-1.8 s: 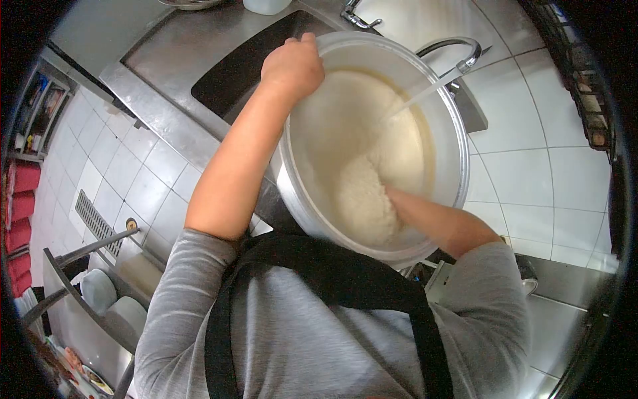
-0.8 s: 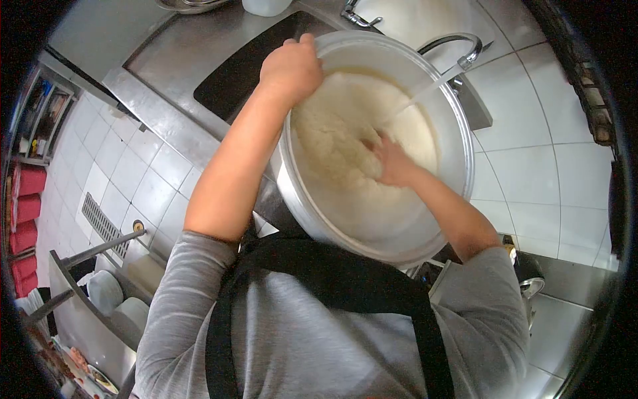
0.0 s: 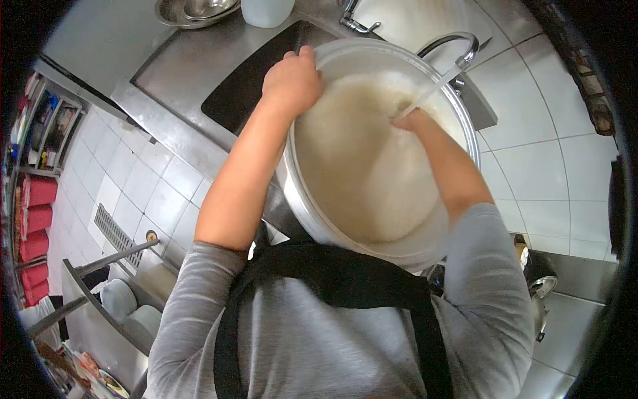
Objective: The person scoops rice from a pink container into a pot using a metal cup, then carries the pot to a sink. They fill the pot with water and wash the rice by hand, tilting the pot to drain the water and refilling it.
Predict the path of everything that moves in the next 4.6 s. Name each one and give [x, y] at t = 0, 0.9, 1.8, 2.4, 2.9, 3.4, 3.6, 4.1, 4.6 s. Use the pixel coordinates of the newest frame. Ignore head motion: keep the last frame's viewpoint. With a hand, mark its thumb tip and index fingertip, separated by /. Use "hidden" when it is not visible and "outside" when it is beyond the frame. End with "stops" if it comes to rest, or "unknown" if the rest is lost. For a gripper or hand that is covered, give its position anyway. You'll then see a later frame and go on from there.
right hand: [388, 122]/[392, 117] [375, 119]/[378, 119] [350, 196]/[347, 186] [402, 152]/[398, 158] [361, 143]/[344, 144] [356, 120]/[361, 113] [362, 161]/[356, 132] [345, 207]/[345, 197] [394, 125]/[397, 120]

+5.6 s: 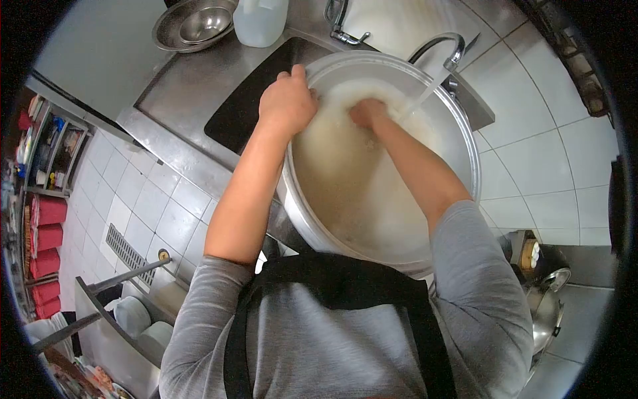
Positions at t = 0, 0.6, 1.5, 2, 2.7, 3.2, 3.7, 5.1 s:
large metal pot of rice: [381, 164] [385, 170] [379, 167] [387, 167] [341, 149] [217, 159] [204, 154] [211, 154]
left hand: [310, 92]/[297, 76] [312, 94]/[298, 76] [306, 88]/[297, 73] [299, 95]/[304, 91] [204, 74]/[215, 69] [71, 100]/[82, 91] [63, 103]/[70, 94] [64, 84]/[73, 73]
right hand: [352, 117]/[359, 112] [364, 216]/[366, 204] [394, 76]/[398, 84] [446, 139]/[453, 125] [451, 146]/[438, 147] [355, 114]/[339, 120] [335, 111]/[323, 114] [340, 125]/[329, 125]

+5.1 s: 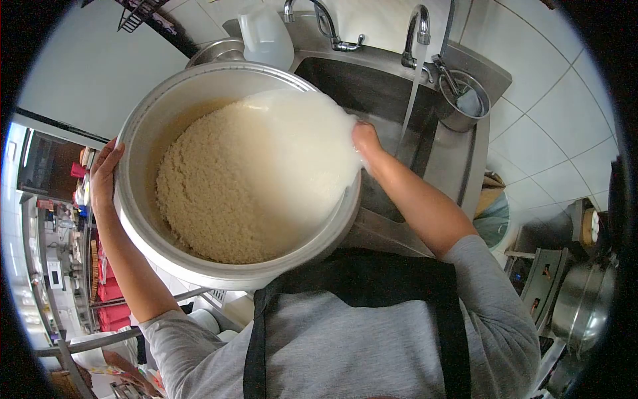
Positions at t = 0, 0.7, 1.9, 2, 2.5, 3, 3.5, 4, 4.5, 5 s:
left hand: [117, 144]/[122, 135] [118, 139]/[121, 131] [119, 134]/[122, 125] [119, 134]/[122, 125] [120, 130]/[123, 121] [121, 126]/[123, 118] [121, 125]/[123, 115] [122, 122]/[123, 113] stops

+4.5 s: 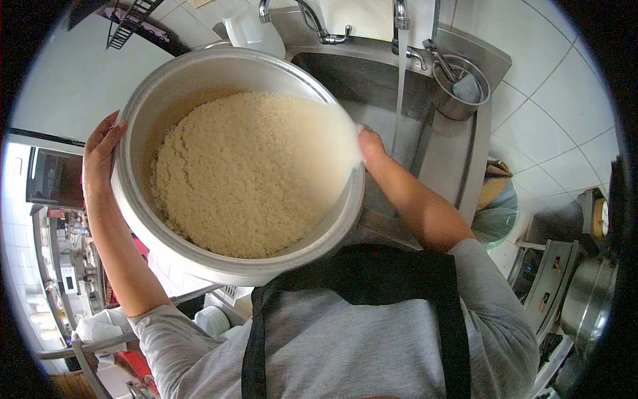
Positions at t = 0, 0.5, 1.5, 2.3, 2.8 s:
large metal pot of rice: [238, 166] [238, 166] [238, 166] [323, 158] [392, 160]
left hand: [121, 122]/[122, 113] [121, 121]/[122, 111] [121, 121]/[123, 111] [193, 109]/[204, 100] [297, 85]/[304, 81]
right hand: [356, 127]/[347, 131] [354, 128]/[347, 131] [362, 120]/[348, 129] [480, 123]/[458, 127] [533, 163]/[517, 167]

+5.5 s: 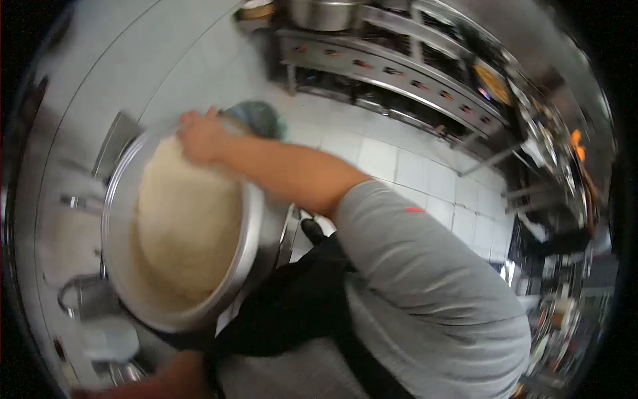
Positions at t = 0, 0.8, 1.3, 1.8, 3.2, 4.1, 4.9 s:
large metal pot of rice: [181, 224] [160, 250] [165, 256] [165, 262] [162, 251] [156, 259] [161, 258]
right hand: [187, 152]/[186, 136] [160, 187]/[174, 168] [145, 190]/[146, 174] [156, 214]/[179, 213] [149, 203]/[147, 198] [146, 264]/[146, 252] [224, 240]/[215, 246]

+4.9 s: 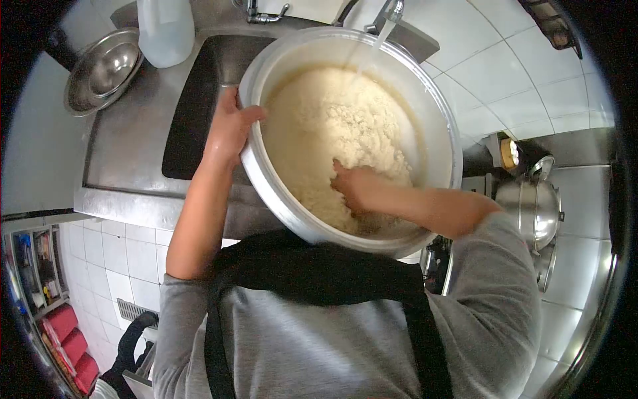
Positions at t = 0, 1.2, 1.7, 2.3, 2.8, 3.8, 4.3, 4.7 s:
large metal pot of rice: [350, 142] [337, 144] [326, 148] [338, 140] stops
left hand: [266, 111]/[257, 85] [258, 86]/[254, 70] [266, 110]/[248, 75] [267, 113]/[255, 83] [264, 112]/[251, 83] stops
right hand: [352, 201]/[336, 184] [361, 78]/[373, 71] [356, 161]/[340, 129] [301, 152]/[302, 140] [389, 152]/[388, 153] [344, 151]/[330, 121] [321, 195]/[317, 181] [355, 104]/[359, 102]

